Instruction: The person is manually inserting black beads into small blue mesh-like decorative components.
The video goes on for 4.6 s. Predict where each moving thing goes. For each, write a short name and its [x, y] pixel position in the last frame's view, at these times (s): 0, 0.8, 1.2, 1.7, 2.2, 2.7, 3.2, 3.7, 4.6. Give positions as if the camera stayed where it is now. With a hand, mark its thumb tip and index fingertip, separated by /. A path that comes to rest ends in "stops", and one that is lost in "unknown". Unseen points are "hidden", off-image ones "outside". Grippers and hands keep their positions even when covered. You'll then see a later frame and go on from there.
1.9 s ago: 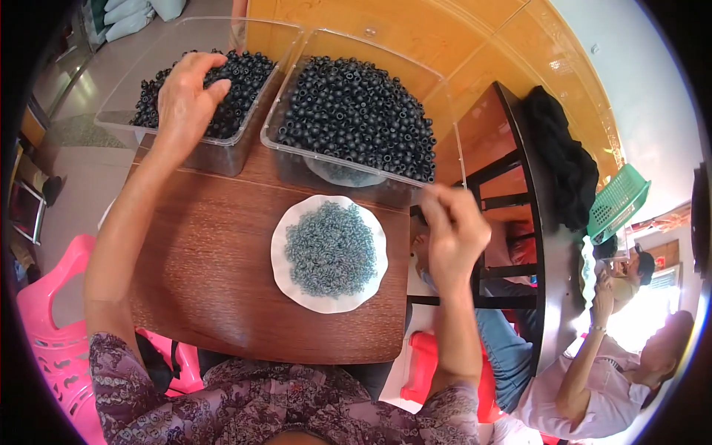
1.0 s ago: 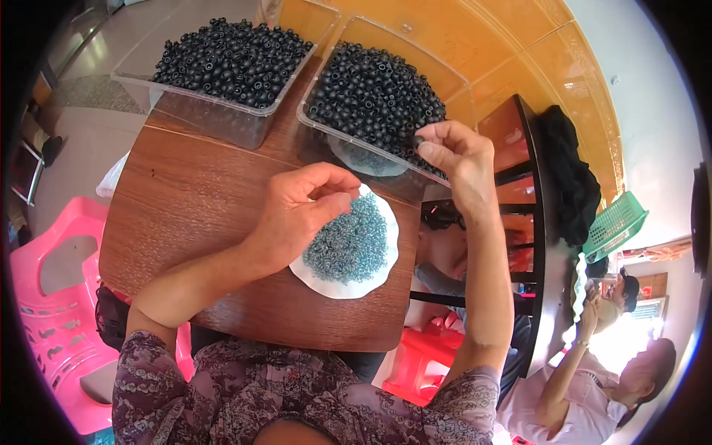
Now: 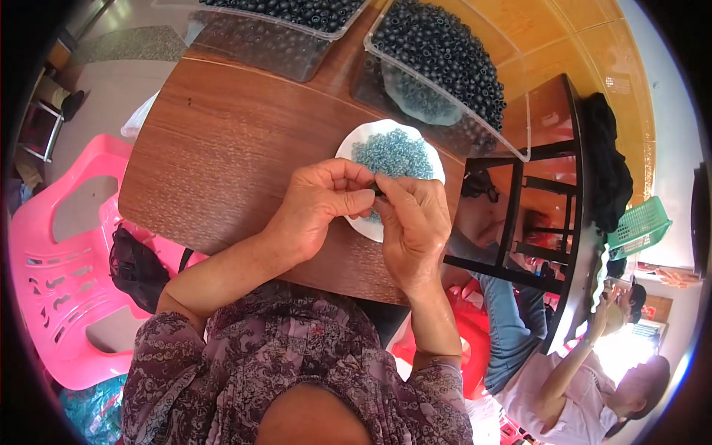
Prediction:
black bead: [376, 190] [340, 229] [335, 218] [332, 220] [337, 223] [342, 226] [356, 222] [374, 214] [375, 196]
left hand: [368, 183]/[373, 179] [334, 223]/[342, 222] [328, 215]/[337, 216] [325, 217]/[334, 216] unknown
right hand: [383, 201]/[384, 177] [361, 244]/[366, 230] [368, 231]/[376, 216] [354, 227]/[364, 213] [353, 223]/[361, 216] [352, 235]/[358, 225] [363, 248]/[366, 219] [444, 194]/[449, 185] [468, 87]/[462, 84]

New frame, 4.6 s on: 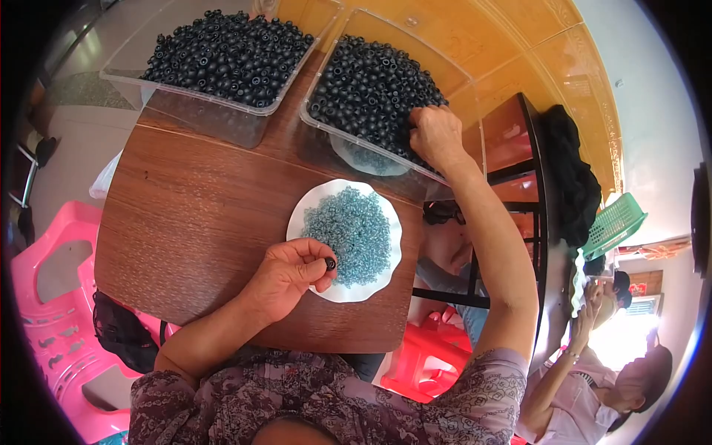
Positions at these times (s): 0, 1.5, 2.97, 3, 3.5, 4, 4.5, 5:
black bead: [329, 264] [327, 263] [326, 298] stops
small black bead cap: hidden [390, 212] [334, 297] stops
left hand: [322, 263]/[330, 259] [319, 264]/[328, 258] [316, 299]/[324, 288] [317, 299]/[325, 289] [320, 303]/[327, 295] [321, 302]/[327, 294] [318, 299]/[327, 292] [317, 299]/[322, 297]
right hand: [419, 127]/[412, 124] [394, 222]/[399, 203] [338, 299]/[341, 291] [339, 299]/[341, 292] [339, 304]/[338, 298] [341, 306]/[343, 298] [335, 307]/[336, 296] [332, 307]/[339, 293]

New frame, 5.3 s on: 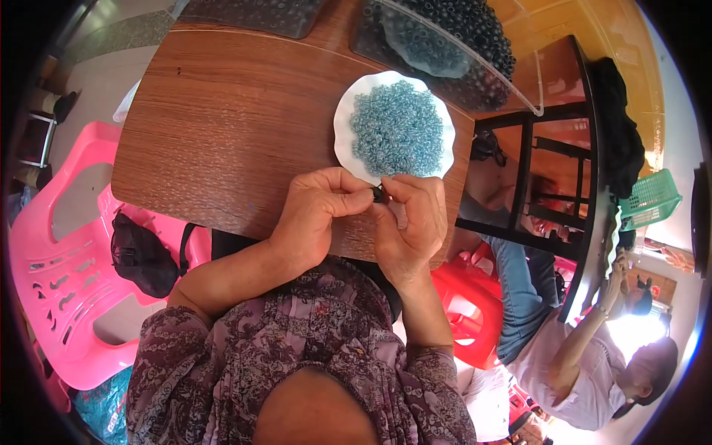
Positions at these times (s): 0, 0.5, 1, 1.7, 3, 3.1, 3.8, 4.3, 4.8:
black bead: [377, 194] [375, 193] [358, 189] hidden hidden hidden hidden hidden hidden
small translucent blue ring: hidden hidden hidden hidden [396, 149] [396, 150] [376, 164] [382, 165] [372, 167]
small translucent blue ring: hidden hidden hidden hidden [399, 151] [399, 152] [378, 166] [385, 166] [374, 168]
left hand: [365, 193]/[368, 192] [365, 190]/[369, 192] [352, 187]/[356, 181] outside [390, 149]/[397, 145] [389, 151]/[394, 149] [384, 142]/[370, 159] [387, 146]/[366, 168] [377, 152]/[354, 174]
right hand: [381, 202]/[392, 180] [377, 199]/[384, 186] [367, 209]/[378, 185] [384, 166]/[391, 154] [394, 160]/[406, 153] [396, 161]/[407, 153] [387, 167]/[394, 163] [384, 174]/[397, 167] [382, 175]/[387, 172]

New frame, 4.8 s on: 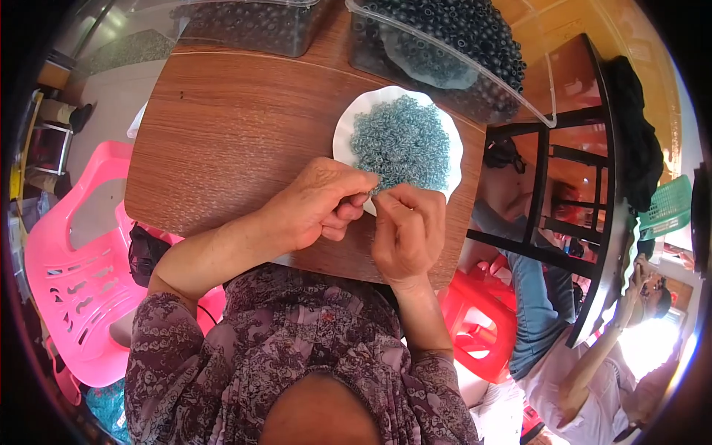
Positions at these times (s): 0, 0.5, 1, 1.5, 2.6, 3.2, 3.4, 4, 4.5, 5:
small translucent blue ring: [372, 192] [363, 196] [366, 192] [361, 190] [350, 208] [315, 145] [315, 144] [306, 141] stops
small translucent blue ring: [374, 194] [365, 197] [369, 193] [365, 190] [368, 198] [390, 203] [391, 202] stops
left hand: [376, 177]/[353, 200] [365, 169]/[349, 194] [360, 194]/[368, 180] [355, 196]/[362, 181] [344, 193]/[342, 211] [312, 154]/[314, 140] [311, 154]/[315, 137] [298, 152]/[305, 128] [299, 151]/[308, 125] [303, 139]/[305, 128]
right hand: [384, 199]/[386, 197] [365, 205]/[375, 195] [372, 198]/[381, 189] [365, 202]/[376, 190] [370, 207]/[379, 200] [389, 212]/[399, 203] stops

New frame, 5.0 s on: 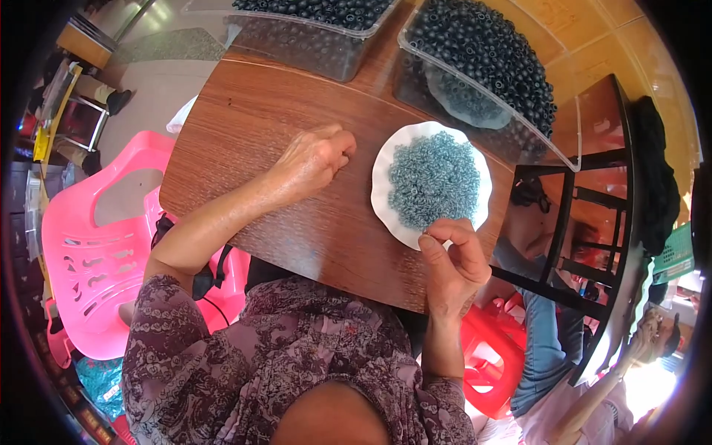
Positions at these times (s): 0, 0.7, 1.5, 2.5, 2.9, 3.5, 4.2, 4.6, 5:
small translucent blue ring: [424, 234] [425, 230] [435, 228] [401, 240] [389, 234] [385, 233] hidden hidden hidden
black bead: hidden hidden hidden [374, 188] [365, 199] [368, 221] [374, 230] [389, 220] [408, 220]
left hand: [343, 162]/[346, 152] [339, 170]/[346, 153] [430, 46]/[431, 47] [364, 187]/[384, 180] [355, 189]/[380, 192] [361, 218]/[376, 208] [369, 228]/[380, 217] [383, 220]/[397, 206] [399, 216]/[413, 212]
right hand: [423, 238]/[434, 233] [425, 238]/[434, 233] [435, 235]/[444, 231] [404, 248]/[413, 243] [391, 245]/[400, 235] [386, 242]/[395, 237] [378, 246]/[381, 230] [383, 245]/[394, 223] [497, 205]/[509, 188]

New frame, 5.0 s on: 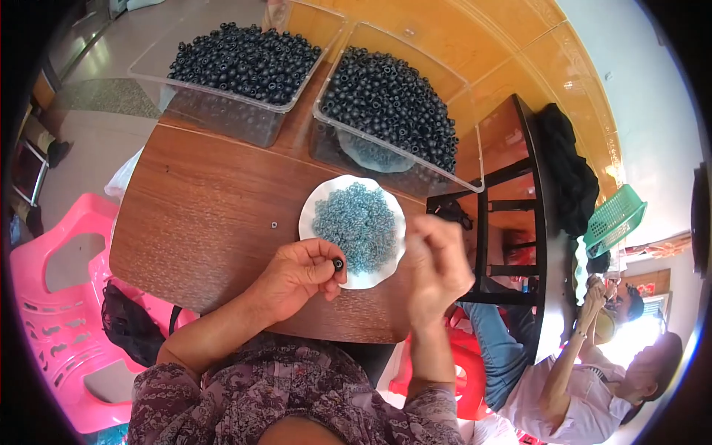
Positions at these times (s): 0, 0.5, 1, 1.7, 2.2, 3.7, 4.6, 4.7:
black bead: [337, 264] [333, 265] [331, 264] [333, 266] [333, 262] [339, 280] [345, 280] [348, 281]
left hand: [329, 262]/[340, 256] [329, 265]/[338, 261] [326, 264]/[335, 261] [327, 267]/[336, 262] [328, 264]/[336, 259] [335, 282]/[342, 272] [342, 282]/[346, 274] [343, 282]/[348, 277]
right hand: [411, 237]/[418, 221] [436, 115]/[433, 110] [410, 100]/[401, 95] [406, 106]/[398, 100] [413, 105]/[409, 106] [352, 285]/[348, 278] [362, 279]/[358, 272] [357, 286]/[358, 273]

